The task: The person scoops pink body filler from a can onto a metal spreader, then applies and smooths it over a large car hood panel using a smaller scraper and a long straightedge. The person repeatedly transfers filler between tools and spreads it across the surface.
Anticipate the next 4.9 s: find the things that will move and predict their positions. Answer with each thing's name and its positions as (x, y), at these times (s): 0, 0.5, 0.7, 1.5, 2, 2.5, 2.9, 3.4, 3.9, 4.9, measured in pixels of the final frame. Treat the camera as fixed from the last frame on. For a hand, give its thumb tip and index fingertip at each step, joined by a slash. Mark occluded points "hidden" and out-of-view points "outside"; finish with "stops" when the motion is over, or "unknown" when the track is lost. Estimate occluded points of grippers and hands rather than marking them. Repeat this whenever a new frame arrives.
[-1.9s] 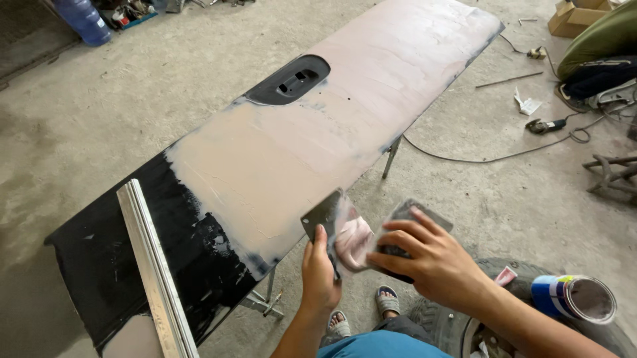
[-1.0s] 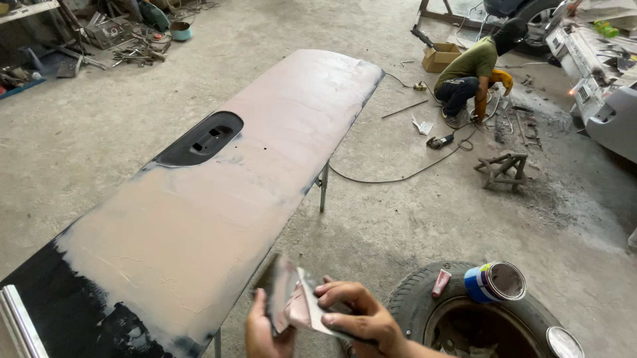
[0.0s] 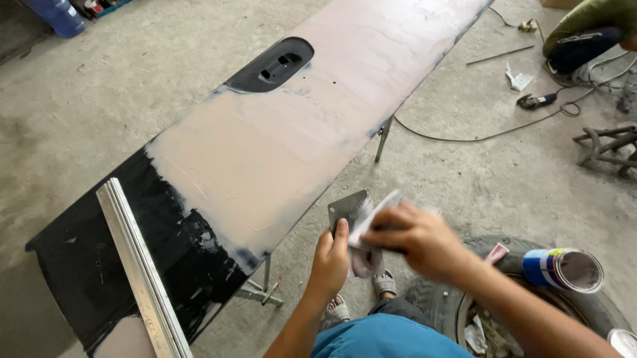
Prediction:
metal spreader plate with a corner hole: (355, 227) (338, 226) (350, 234) (363, 239) (330, 219) (336, 248) (293, 274) outside outside (235, 299)
thin metal filler scraper: (386, 221) (410, 242) (387, 250) (407, 213) (414, 254) (400, 234) (288, 216) (111, 277) (99, 284) (205, 226)
left hand: (342, 226)/(357, 234) (310, 220)/(331, 213) (329, 227)/(355, 221) (343, 230)/(359, 237) (307, 223)/(326, 215) (308, 245)/(334, 241) (258, 279)/(281, 266) outside/(118, 343) outside/(114, 346) (193, 306)/(215, 283)
right hand: (385, 245)/(361, 245) (413, 265)/(403, 247) (393, 256)/(376, 239) (406, 236)/(373, 233) (429, 274)/(396, 263) (415, 250)/(394, 235) (343, 179)/(329, 166) (268, 349)/(239, 328) (271, 213)/(260, 182) (359, 279)/(366, 260)

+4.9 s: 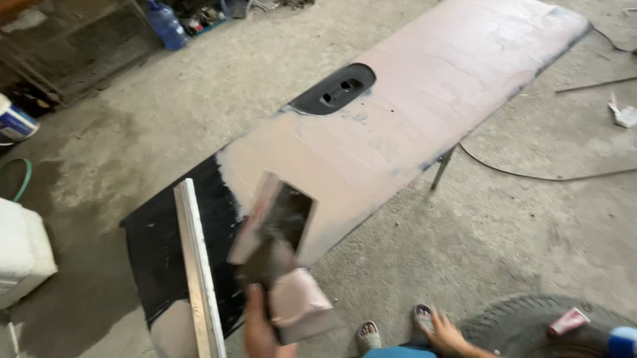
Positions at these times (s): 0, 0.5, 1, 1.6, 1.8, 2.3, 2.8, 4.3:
metal spreader plate with a corner hole: (287, 292) (428, 298) (366, 269) (382, 252) (423, 275) (456, 253) (446, 246) (473, 250)
thin metal filler scraper: (276, 219) (458, 241) (407, 248) (480, 312) (469, 309) (533, 287) (518, 286) (581, 265)
left hand: (252, 287)/(273, 273) (397, 276)/(416, 283) (345, 257)/(365, 264) (358, 244)/(379, 241) (398, 258)/(427, 261) (434, 237)/(451, 244) (442, 236)/(452, 243) (463, 238)/(462, 251)
right hand: (406, 310)/(417, 293) (484, 242)/(462, 240) (426, 270)/(390, 255) (479, 328)/(470, 301) (473, 323)/(464, 298) (512, 311)/(493, 284) (499, 303)/(486, 287) (552, 297)/(534, 273)

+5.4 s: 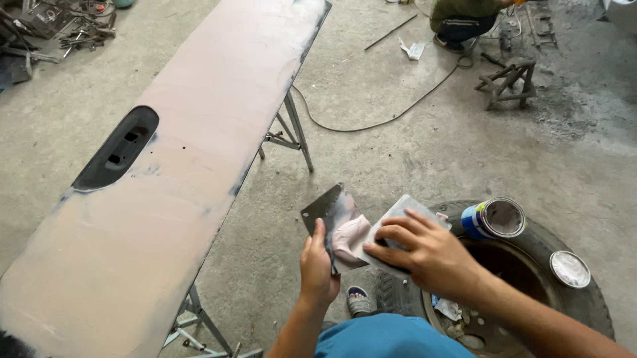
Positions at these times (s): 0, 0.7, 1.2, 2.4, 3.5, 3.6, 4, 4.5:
metal spreader plate with a corner hole: (337, 228) (327, 213) (342, 234) (318, 225) (353, 228) (346, 221) (333, 225) (349, 229)
thin metal filler scraper: (403, 233) (393, 250) (395, 227) (397, 258) (392, 211) (380, 238) (397, 251) (414, 207)
left hand: (316, 221)/(335, 218) (308, 210)/(323, 214) (318, 226)/(344, 220) (298, 223)/(315, 219) (340, 224)/(355, 240) (337, 221)/(350, 236) (310, 219)/(329, 213) (322, 222)/(341, 218)
right hand: (388, 255)/(368, 240) (397, 277)/(367, 266) (397, 242)/(376, 226) (396, 273)/(380, 254) (393, 241)/(360, 233) (387, 258)/(356, 255) (395, 263)/(383, 247) (406, 241)/(385, 224)

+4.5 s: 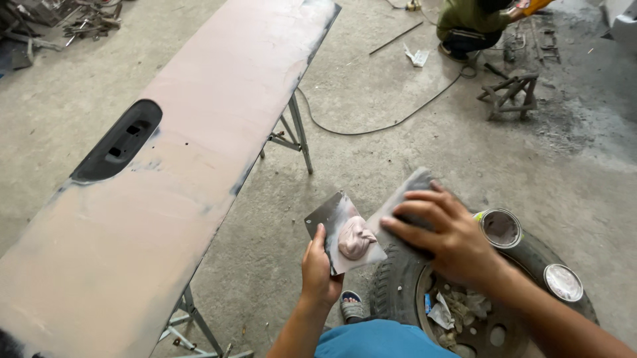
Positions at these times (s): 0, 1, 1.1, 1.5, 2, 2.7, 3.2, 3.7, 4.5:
metal spreader plate with a corner hole: (344, 234) (315, 222) (333, 233) (337, 230) (345, 232) (346, 224) (323, 231) (315, 246) (264, 259)
thin metal filler scraper: (409, 212) (383, 244) (375, 252) (405, 211) (387, 211) (385, 243) (381, 231) (334, 253) (324, 227)
left hand: (318, 227)/(336, 223) (294, 219)/(311, 215) (314, 224)/(335, 218) (312, 224)/(335, 218) (326, 225)/(339, 231) (323, 220)/(344, 212) (303, 230)/(322, 223) (300, 242)/(320, 251) (233, 270)/(255, 246)
right hand: (401, 245)/(380, 228) (383, 268)/(370, 253) (380, 265)/(367, 250) (404, 241)/(383, 221) (386, 238)/(355, 230) (386, 249)/(373, 234) (383, 253)/(357, 240) (345, 271)/(318, 271) (343, 236)/(304, 242)

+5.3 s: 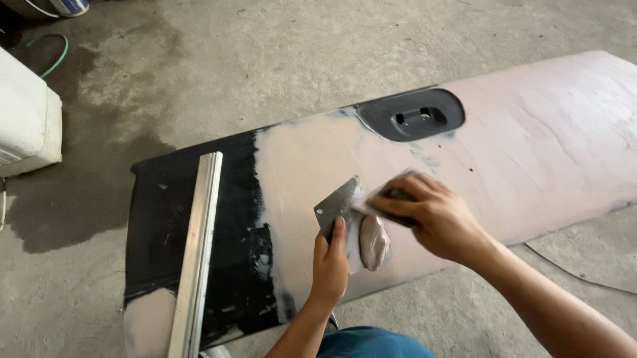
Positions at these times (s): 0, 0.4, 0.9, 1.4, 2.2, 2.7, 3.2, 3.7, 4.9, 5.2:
metal spreader plate with a corner hole: (350, 221) (291, 180) (325, 182) (325, 188) (319, 202) (302, 196) (218, 234) (276, 273) (249, 260) (241, 249)
thin metal filler scraper: (390, 200) (368, 207) (371, 181) (371, 168) (367, 214) (382, 186) (401, 125) (295, 129) (304, 227) (352, 297)
left hand: (337, 221)/(347, 226) (278, 179)/(291, 174) (301, 174)/(321, 168) (306, 182)/(320, 177) (290, 193)/(309, 189) (280, 199)/(292, 187) (192, 246)/(211, 224) (247, 277)/(257, 272) (222, 269)/(238, 251) (215, 260)/(234, 236)
right hand: (406, 220)/(372, 207) (377, 222)/(353, 207) (385, 193)/(355, 174) (369, 196)/(341, 183) (364, 219)/(349, 202) (383, 209)/(349, 193) (407, 128)/(399, 116) (305, 130)/(301, 126) (328, 230)/(296, 223) (368, 309)/(326, 291)

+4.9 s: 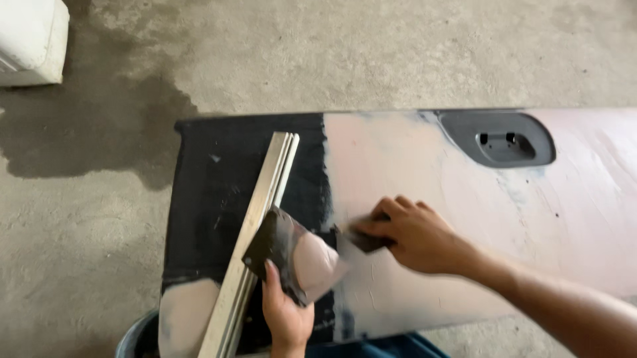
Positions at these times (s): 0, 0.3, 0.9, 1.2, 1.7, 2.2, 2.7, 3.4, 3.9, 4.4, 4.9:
metal spreader plate with a corner hole: (294, 257) (294, 247) (275, 261) (269, 270) (269, 260) (268, 254) (273, 249) (332, 245) (272, 265) (276, 274) (276, 266)
thin metal filler scraper: (366, 233) (416, 322) (395, 293) (366, 182) (390, 335) (471, 207) (389, 143) (423, 300) (405, 155) (365, 108) (411, 254)
left hand: (267, 264)/(280, 242) (267, 257)/(285, 229) (256, 288)/(278, 248) (241, 287)/(248, 255) (272, 283)/(248, 266) (247, 274)/(252, 243) (246, 265)/(254, 236) (310, 258)/(325, 240) (238, 279)/(259, 252) (247, 282)/(255, 271) (276, 280)/(256, 269)
right hand: (396, 242)/(355, 226) (436, 340)/(385, 310) (400, 295)/(366, 284) (395, 190)/(355, 183) outside/(366, 322) (486, 226)/(459, 201) (415, 148)/(395, 140) (455, 331)/(406, 289) (413, 166)/(398, 153) (382, 112)/(368, 107) (426, 267)/(390, 245)

